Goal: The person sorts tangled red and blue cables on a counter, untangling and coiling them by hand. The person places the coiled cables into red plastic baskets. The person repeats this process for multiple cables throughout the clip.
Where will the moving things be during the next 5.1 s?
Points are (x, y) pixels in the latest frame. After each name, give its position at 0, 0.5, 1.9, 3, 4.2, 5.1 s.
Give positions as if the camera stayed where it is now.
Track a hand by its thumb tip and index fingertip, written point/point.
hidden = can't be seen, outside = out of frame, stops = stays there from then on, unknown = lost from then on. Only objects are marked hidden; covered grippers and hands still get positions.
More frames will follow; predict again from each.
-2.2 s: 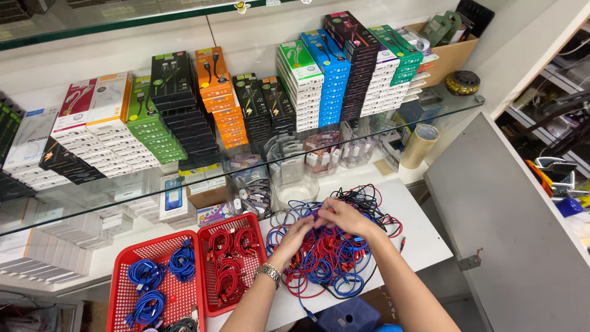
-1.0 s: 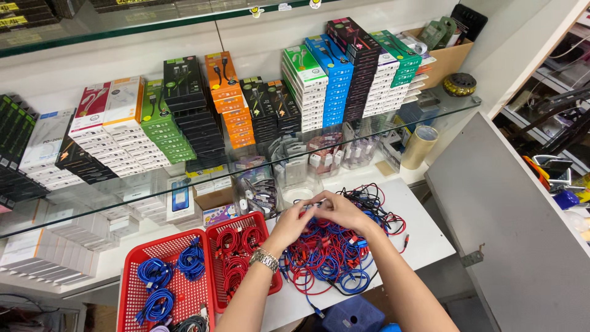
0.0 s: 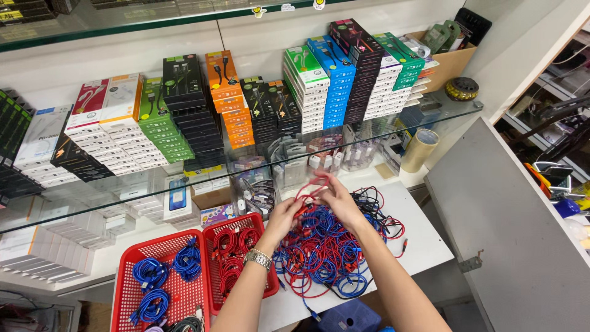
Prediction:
red charging cable: (308, 196) (273, 183) (305, 210) (303, 211) (315, 205) (294, 216)
left hand: (300, 201)/(305, 206) (265, 182)/(275, 189) (300, 197)/(297, 203) (293, 202)/(299, 209) (303, 209)/(308, 224) (298, 192)/(307, 194)
right hand: (320, 194)/(315, 178) (336, 215)/(331, 214) (310, 218)/(307, 224) (325, 213)/(320, 217) (355, 195)/(349, 201) (298, 241)/(292, 251)

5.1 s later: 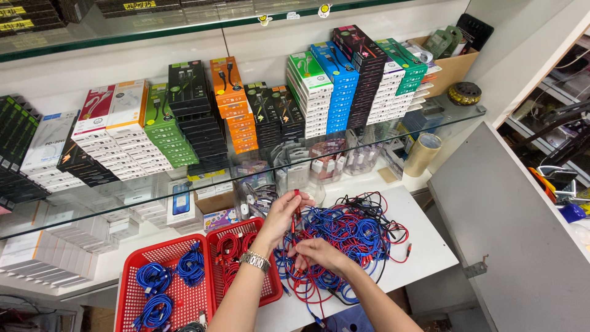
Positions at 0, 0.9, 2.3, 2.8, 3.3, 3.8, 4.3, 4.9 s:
red charging cable: (295, 221) (292, 211) (310, 203) (318, 229) (293, 205) (307, 213) (314, 238) (322, 223)
left hand: (298, 197)/(307, 199) (290, 196)/(302, 201) (301, 187)/(314, 186) (316, 220)/(318, 238) (308, 205)/(301, 211) (295, 201)/(301, 212) (314, 220)/(314, 240) (318, 224)/(317, 223)
right hand: (299, 246)/(293, 256) (306, 237)/(302, 251) (321, 226)/(312, 232) (347, 215)/(343, 221) (318, 242)/(312, 243) (320, 231)/(312, 231) (320, 235)/(324, 231) (331, 215)/(332, 217)

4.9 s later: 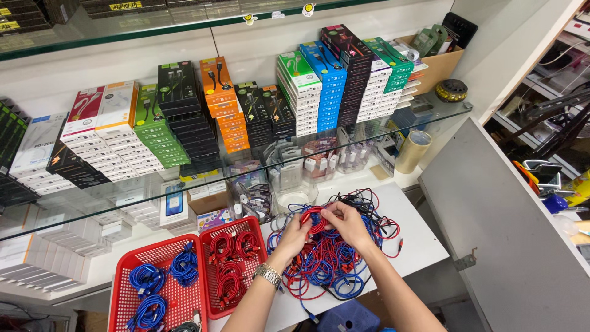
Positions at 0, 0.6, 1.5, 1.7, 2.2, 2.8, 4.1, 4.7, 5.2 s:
red charging cable: (314, 219) (315, 217) (316, 213) (317, 214) (316, 221) (272, 233) (256, 262) (254, 267) (254, 267)
left hand: (310, 221)/(310, 220) (308, 214)/(307, 216) (305, 218)/(303, 212) (309, 214)/(304, 210) (316, 222)/(313, 218) (263, 238)/(261, 230) (253, 243)/(255, 241) (310, 224)/(311, 221) (312, 206)/(314, 216)
right hand: (323, 212)/(323, 214) (331, 214)/(328, 212) (320, 217)/(323, 204) (318, 221)/(323, 206) (325, 221)/(321, 211) (281, 229)/(277, 224) (258, 241)/(256, 238) (324, 234)/(318, 226) (327, 208)/(326, 200)

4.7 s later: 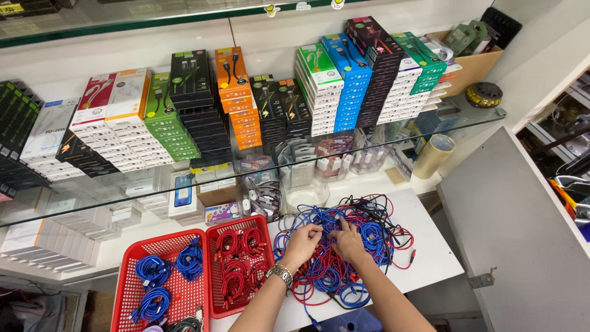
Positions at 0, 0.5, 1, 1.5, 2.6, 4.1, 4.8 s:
blue charging cable: (323, 226) (328, 218) (329, 199) (318, 212) (304, 224) (314, 212) (285, 209)
left hand: (320, 234)/(321, 230) (324, 215)/(324, 226) (332, 189)/(334, 187) (314, 209)/(317, 199) (294, 204)/(301, 201) (321, 233)/(317, 225) (270, 208)/(276, 215)
right hand: (334, 244)/(328, 235) (339, 218)/(339, 209) (344, 202)/(347, 194) (322, 215)/(326, 211) (314, 231)/(310, 213) (339, 206)/(333, 207) (364, 219)/(359, 229)

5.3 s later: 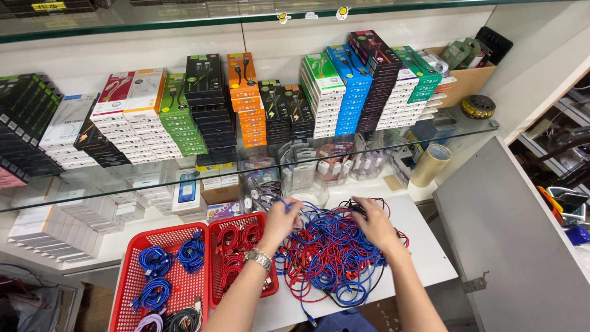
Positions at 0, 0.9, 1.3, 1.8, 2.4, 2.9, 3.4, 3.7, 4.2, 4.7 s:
blue charging cable: (293, 210) (311, 207) (313, 203) (300, 203) (304, 207) (312, 215) (321, 222) (314, 219) (311, 216) (313, 211)
left hand: (300, 204)/(303, 207) (311, 199)/(318, 201) (309, 200)/(306, 194) (290, 189)/(294, 184) (299, 196)/(306, 192) (309, 194)/(310, 189) (324, 222)/(330, 230) (308, 199)/(313, 209) (308, 207)/(313, 217) (305, 212)/(308, 226)
right hand: (355, 215)/(356, 200) (310, 225)/(307, 225) (325, 205)/(319, 215) (316, 232)/(313, 226) (342, 226)/(344, 233) (327, 219)/(320, 224) (376, 211)/(378, 202) (338, 220)/(333, 232) (330, 224)/(331, 205) (365, 193)/(360, 198)

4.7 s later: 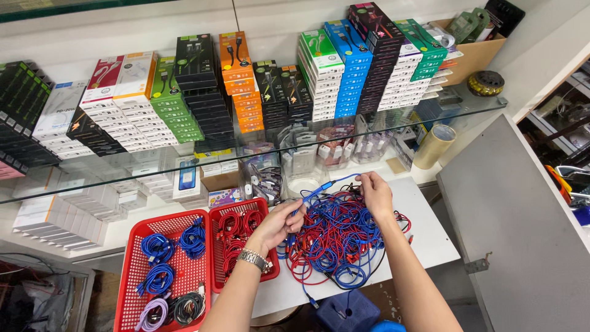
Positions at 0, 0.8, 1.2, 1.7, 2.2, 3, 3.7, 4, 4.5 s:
blue charging cable: (309, 197) (303, 197) (287, 202) (309, 201) (296, 196) (299, 183) (302, 195) (313, 224) (301, 185)
left hand: (299, 199)/(304, 212) (296, 199)/(308, 209) (283, 170)/(299, 171) (306, 198)/(313, 218) (301, 193)/(310, 195) (310, 182)/(312, 186) (315, 197)/(314, 200) (316, 216)/(313, 233) (312, 185)/(314, 185)
right hand: (361, 177)/(356, 182) (330, 180)/(324, 179) (285, 242)/(282, 253) (340, 177)/(335, 182) (301, 234)/(297, 244) (317, 230)/(308, 237) (313, 230)/(306, 237) (341, 218)/(337, 221) (312, 229)/(309, 232)

